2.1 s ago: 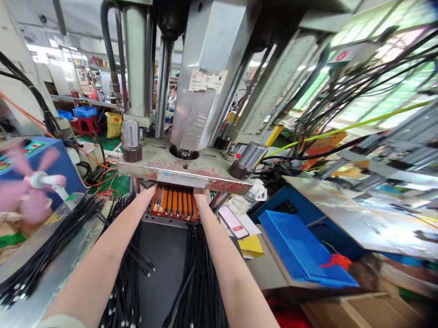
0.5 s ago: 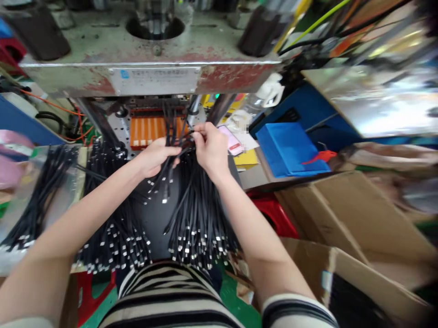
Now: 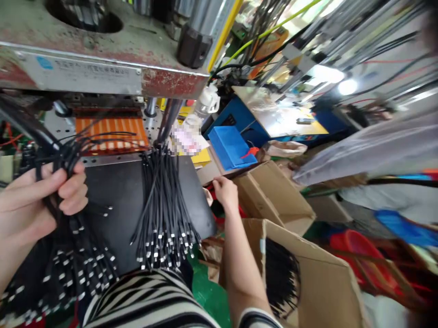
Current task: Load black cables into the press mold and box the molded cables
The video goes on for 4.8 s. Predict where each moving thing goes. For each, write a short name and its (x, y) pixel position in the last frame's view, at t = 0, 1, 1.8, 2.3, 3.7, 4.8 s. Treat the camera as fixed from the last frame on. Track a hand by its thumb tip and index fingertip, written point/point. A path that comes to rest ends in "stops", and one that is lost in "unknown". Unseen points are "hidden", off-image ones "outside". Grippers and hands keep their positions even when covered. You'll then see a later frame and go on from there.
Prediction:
bunch of black cables: (63, 173) outside hidden hidden hidden hidden
pair of black cables: hidden hidden (69, 131) (88, 139) hidden (69, 126)
pair of black cables: hidden hidden hidden hidden (88, 163) (100, 135)
left hand: (72, 174)/(81, 171) outside (93, 174)/(97, 153) (96, 127)/(100, 123) (104, 135)/(99, 145) (110, 174)/(111, 150)
right hand: (216, 180)/(212, 180) (66, 185)/(73, 186) (91, 134)/(85, 132) (97, 124)/(99, 124) (98, 175)/(95, 180) (109, 136)/(103, 134)

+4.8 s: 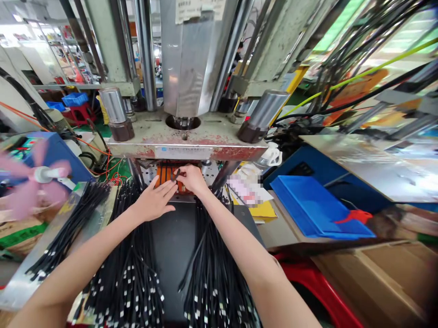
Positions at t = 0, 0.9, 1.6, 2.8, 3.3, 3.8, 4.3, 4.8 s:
pair of black cables: hidden hidden (197, 197) (186, 173) (178, 178) (186, 180) (186, 178) hidden
left hand: (174, 208)/(178, 189) (173, 160)/(175, 158) (159, 185)/(157, 189) (194, 179)/(192, 168) (187, 196)/(191, 183) (191, 163)/(188, 158) (146, 198)/(143, 199) (191, 187)/(196, 189)
right hand: (178, 177)/(173, 175) (180, 179)/(171, 174) (201, 207)/(201, 210) (185, 169)/(186, 175) (189, 171)/(186, 168) (188, 177)/(189, 177) (214, 218)/(207, 219) (190, 209)/(193, 202)

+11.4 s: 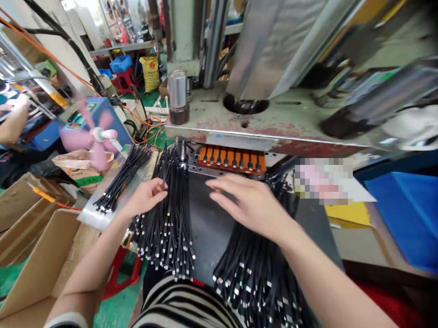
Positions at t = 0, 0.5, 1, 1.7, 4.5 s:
pair of black cables: hidden hidden (291, 193) (223, 174) (185, 206)
left hand: (167, 193)/(165, 193) (166, 174)/(159, 176) (187, 168)/(187, 164) (247, 162)/(232, 177) (244, 150)/(236, 152)
right hand: (210, 188)/(203, 186) (256, 179)/(258, 184) (284, 194)/(280, 200) (218, 197)/(226, 210) (244, 145)/(239, 149)

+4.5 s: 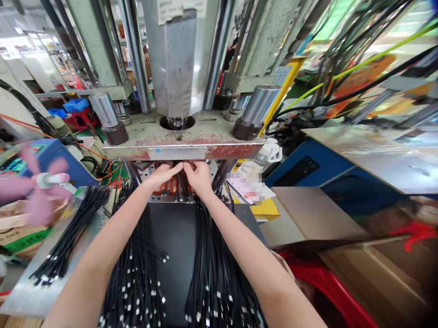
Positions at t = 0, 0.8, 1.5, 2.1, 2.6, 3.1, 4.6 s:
pair of black cables: (147, 248) (147, 248) (147, 248) (147, 248) (135, 244) (162, 171) (164, 178)
bunch of black cables: (181, 182) (134, 230) (68, 231) (77, 228) (82, 224) (72, 233) (72, 233)
left hand: (185, 166)/(182, 170) (143, 224)/(155, 220) (79, 222)/(65, 218) (91, 228)/(77, 219) (89, 230)/(77, 219) (145, 199)/(150, 196) (163, 159)/(166, 156)

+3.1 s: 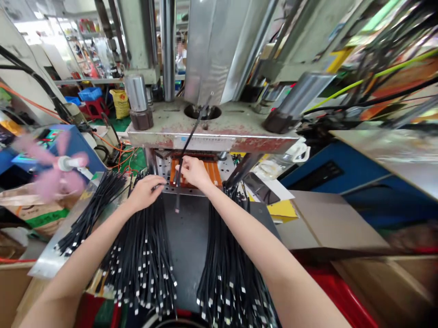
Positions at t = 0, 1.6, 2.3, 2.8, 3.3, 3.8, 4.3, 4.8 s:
pair of black cables: (183, 159) (181, 168) (179, 169) (179, 169) hidden hidden hidden hidden
pair of black cables: hidden hidden (222, 204) (208, 198) (203, 188) (194, 159) (200, 166) hidden
left hand: (163, 186)/(167, 184) (181, 148)/(184, 147) (162, 192)/(160, 193) (176, 186)/(178, 184) (225, 165)/(205, 164) (194, 172)/(191, 164) (192, 180)/(195, 169) unknown
right hand: (177, 167)/(180, 171) (250, 195)/(250, 197) (225, 207)/(228, 211) (211, 203)/(204, 202) (196, 203)/(191, 206) (189, 160)/(190, 167) (195, 162)/(193, 162) (202, 172)/(200, 170)

